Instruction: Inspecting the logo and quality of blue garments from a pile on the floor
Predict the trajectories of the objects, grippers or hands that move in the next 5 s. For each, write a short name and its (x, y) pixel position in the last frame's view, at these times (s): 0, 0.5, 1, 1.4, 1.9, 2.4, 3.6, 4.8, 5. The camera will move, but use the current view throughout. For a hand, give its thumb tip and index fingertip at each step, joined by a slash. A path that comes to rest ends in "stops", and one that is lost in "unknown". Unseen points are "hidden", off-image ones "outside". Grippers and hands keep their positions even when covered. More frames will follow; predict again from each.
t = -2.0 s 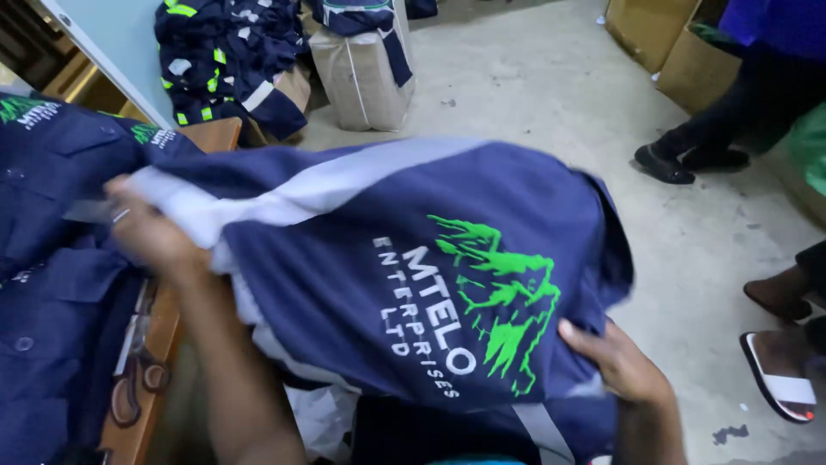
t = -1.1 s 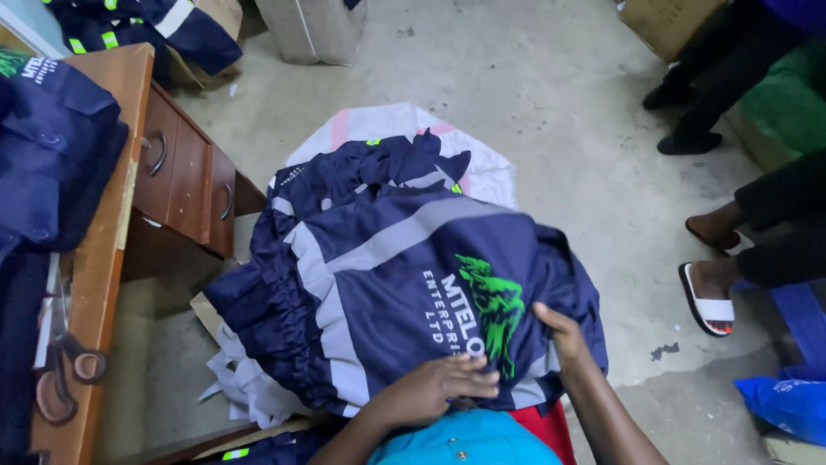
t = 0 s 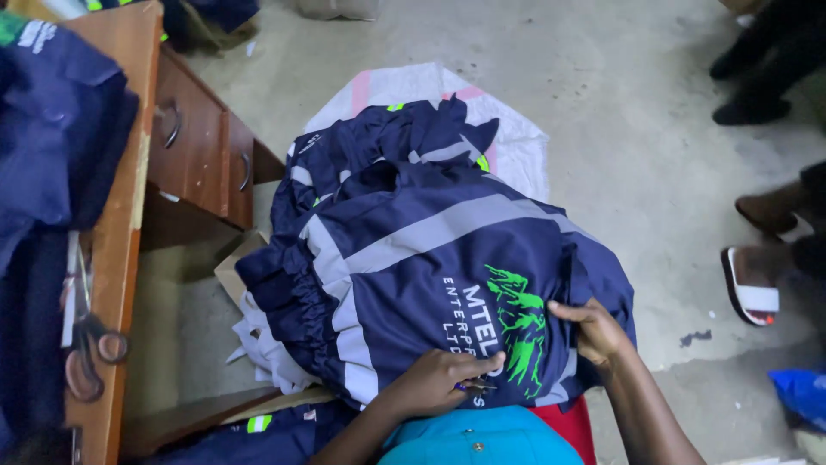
navy work jacket with green mountain logo: (439, 294) (453, 296) (442, 293) (448, 289) (450, 304) (446, 296) (451, 291) stops
small thread snips: (475, 384) (478, 390) (447, 334) (485, 372) (501, 381) (408, 310) (436, 341) (437, 331) (441, 332)
left hand: (460, 393)/(502, 358) (463, 396)/(514, 380) (466, 340)/(462, 302) (506, 375)/(513, 333) (513, 395)/(529, 361) (425, 305)/(422, 275) (437, 349)/(439, 328) (435, 337)/(437, 318) (434, 341)/(439, 321)
right hand: (560, 308)/(556, 314) (569, 282)/(534, 282) (590, 263)/(552, 265) (614, 277)/(579, 276) (644, 272)/(606, 271) (671, 276)/(629, 273) (465, 352)/(462, 301) (462, 313)/(467, 316) (467, 311)/(468, 311)

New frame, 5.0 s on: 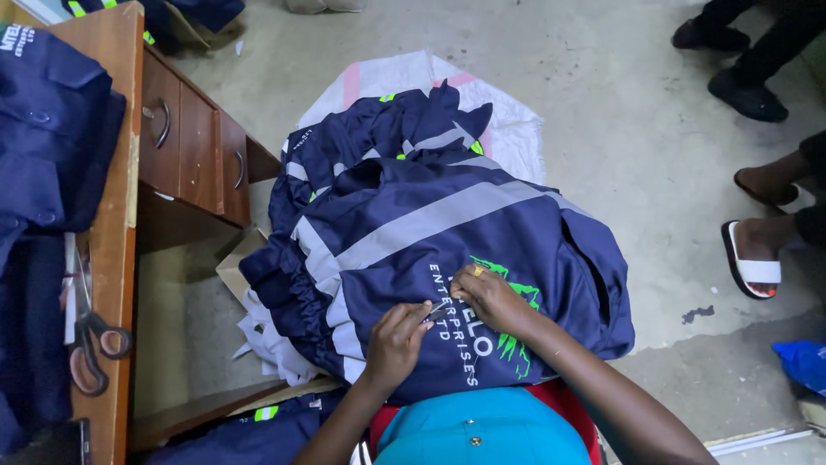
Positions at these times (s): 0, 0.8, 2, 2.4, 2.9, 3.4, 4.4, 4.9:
small thread snips: (432, 315) (421, 316) (433, 303) (431, 303) (434, 303) (430, 301) (427, 294) (419, 308)
left hand: (426, 325)/(429, 305) (424, 323)/(424, 302) (430, 308)/(435, 297) (422, 313)/(429, 297) (426, 312)/(431, 295) (422, 311)/(426, 295) (422, 304)/(423, 286) (428, 314)/(429, 285)
right hand: (457, 293)/(458, 293) (511, 259)/(503, 261) (481, 272)/(473, 268) (481, 273)/(475, 267) (481, 274)/(474, 267) (479, 276)/(473, 269) (474, 279)/(469, 277) (488, 274)/(498, 256)

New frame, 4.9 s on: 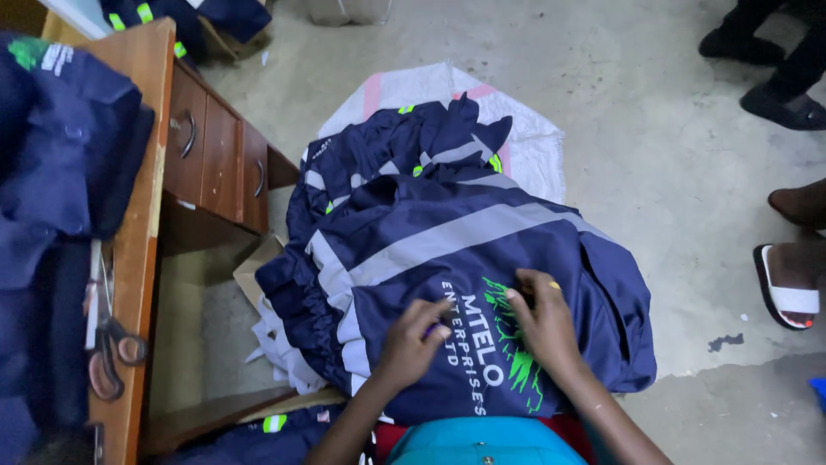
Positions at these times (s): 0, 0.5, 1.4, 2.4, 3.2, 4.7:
small thread snips: (436, 325) (466, 349) (463, 354) (444, 295) (447, 290) hidden
left hand: (445, 332)/(447, 302) (462, 357)/(477, 321) (466, 364)/(475, 328) (453, 304)/(449, 284) (452, 296)/(449, 280) (470, 375)/(492, 365)
right hand: (509, 295)/(519, 276) (445, 280)/(447, 280) (444, 271)/(457, 280) (455, 274)/(456, 264) (452, 274)/(459, 253) (490, 310)/(494, 316)

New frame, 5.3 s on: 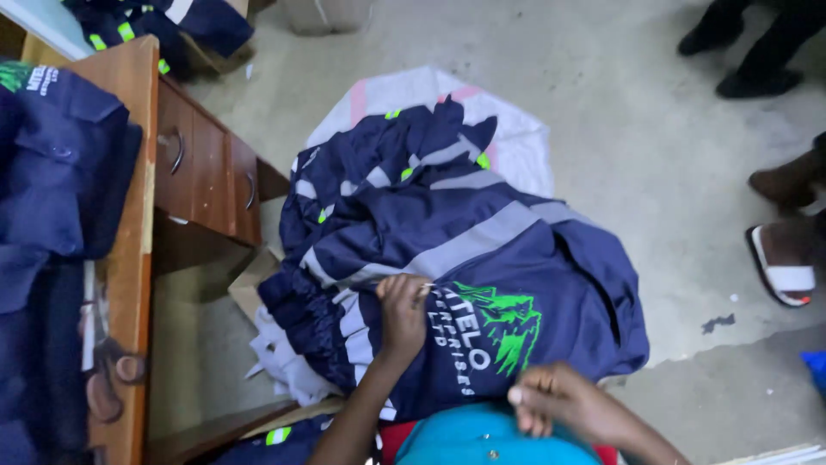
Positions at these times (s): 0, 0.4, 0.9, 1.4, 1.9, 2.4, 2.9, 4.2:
small thread snips: hidden (449, 287) (430, 324) (426, 335) (431, 329) (431, 322) (447, 341) (451, 336)
left hand: (427, 289)/(431, 282) (437, 293)/(447, 272) (437, 328)/(422, 293) (429, 341)/(428, 318) (432, 339)/(433, 319) (431, 329)/(431, 311) (446, 349)/(446, 325) (452, 348)/(454, 324)
right hand: (512, 387)/(518, 409) (491, 341)/(480, 324) (496, 351)/(478, 339) (497, 349)/(474, 319) (498, 349)/(473, 319) (496, 348)/(474, 320) (495, 346)/(475, 326) (494, 356)/(485, 349)

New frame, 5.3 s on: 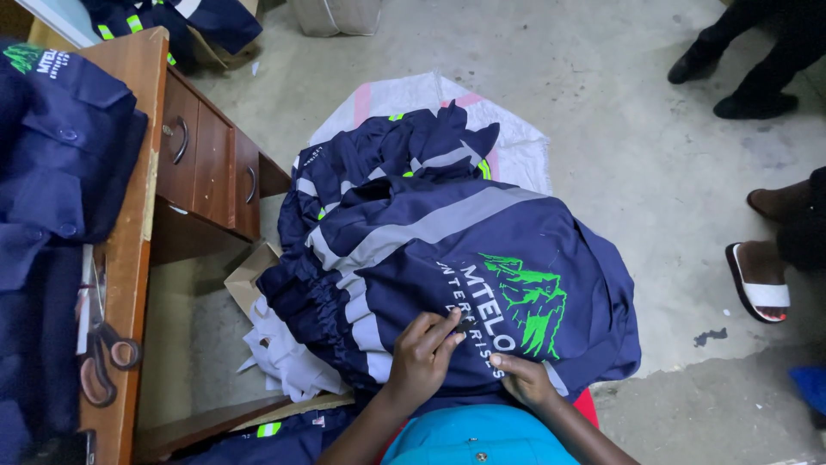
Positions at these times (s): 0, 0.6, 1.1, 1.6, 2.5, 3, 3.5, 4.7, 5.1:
small thread snips: (458, 325) (456, 325) (457, 318) (446, 326) (446, 327) (427, 309) (434, 299) hidden (449, 352)
left hand: (459, 337)/(460, 311) (452, 333)/(454, 309) (451, 328)/(455, 308) (462, 336)/(452, 302) (455, 328)/(459, 311) (456, 311)/(453, 310) (455, 299)/(451, 312) (444, 371)/(436, 378) (455, 363)/(453, 325)
right hand: (500, 367)/(491, 357) (501, 364)/(491, 358) (505, 370)/(496, 361) (494, 367)/(489, 362) (493, 372)/(485, 360) (498, 363)/(491, 352) (507, 346)/(492, 339) (509, 340)/(491, 334) (504, 336)/(487, 329)

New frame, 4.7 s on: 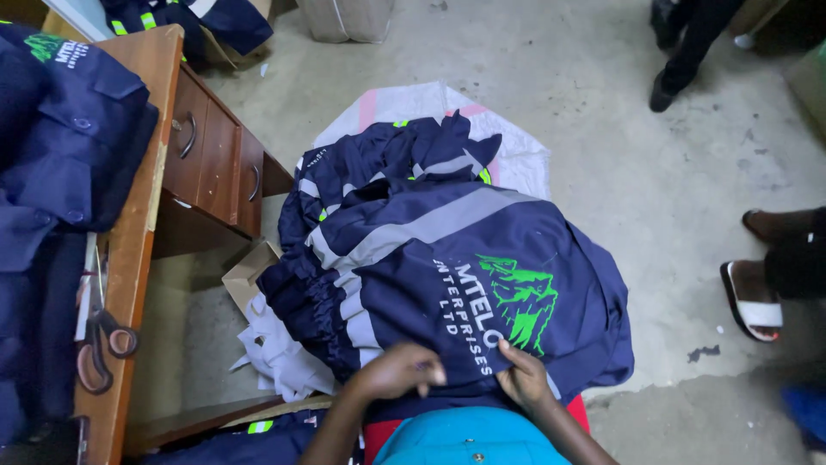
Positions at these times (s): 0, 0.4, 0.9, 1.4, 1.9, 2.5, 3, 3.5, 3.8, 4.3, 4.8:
small thread snips: hidden (443, 352) (450, 336) (453, 341) (452, 336) (451, 338) (448, 350) (454, 351) (453, 340) (453, 348) (457, 336)
left hand: (437, 371)/(429, 378) (448, 363)/(448, 325) (454, 351)/(454, 323) (460, 355)/(457, 327) (451, 349)/(450, 326) (451, 349)/(450, 326) (452, 362)/(451, 336) (452, 357)/(455, 340) (451, 351)/(450, 330) (451, 357)/(452, 332) (455, 343)/(456, 331)

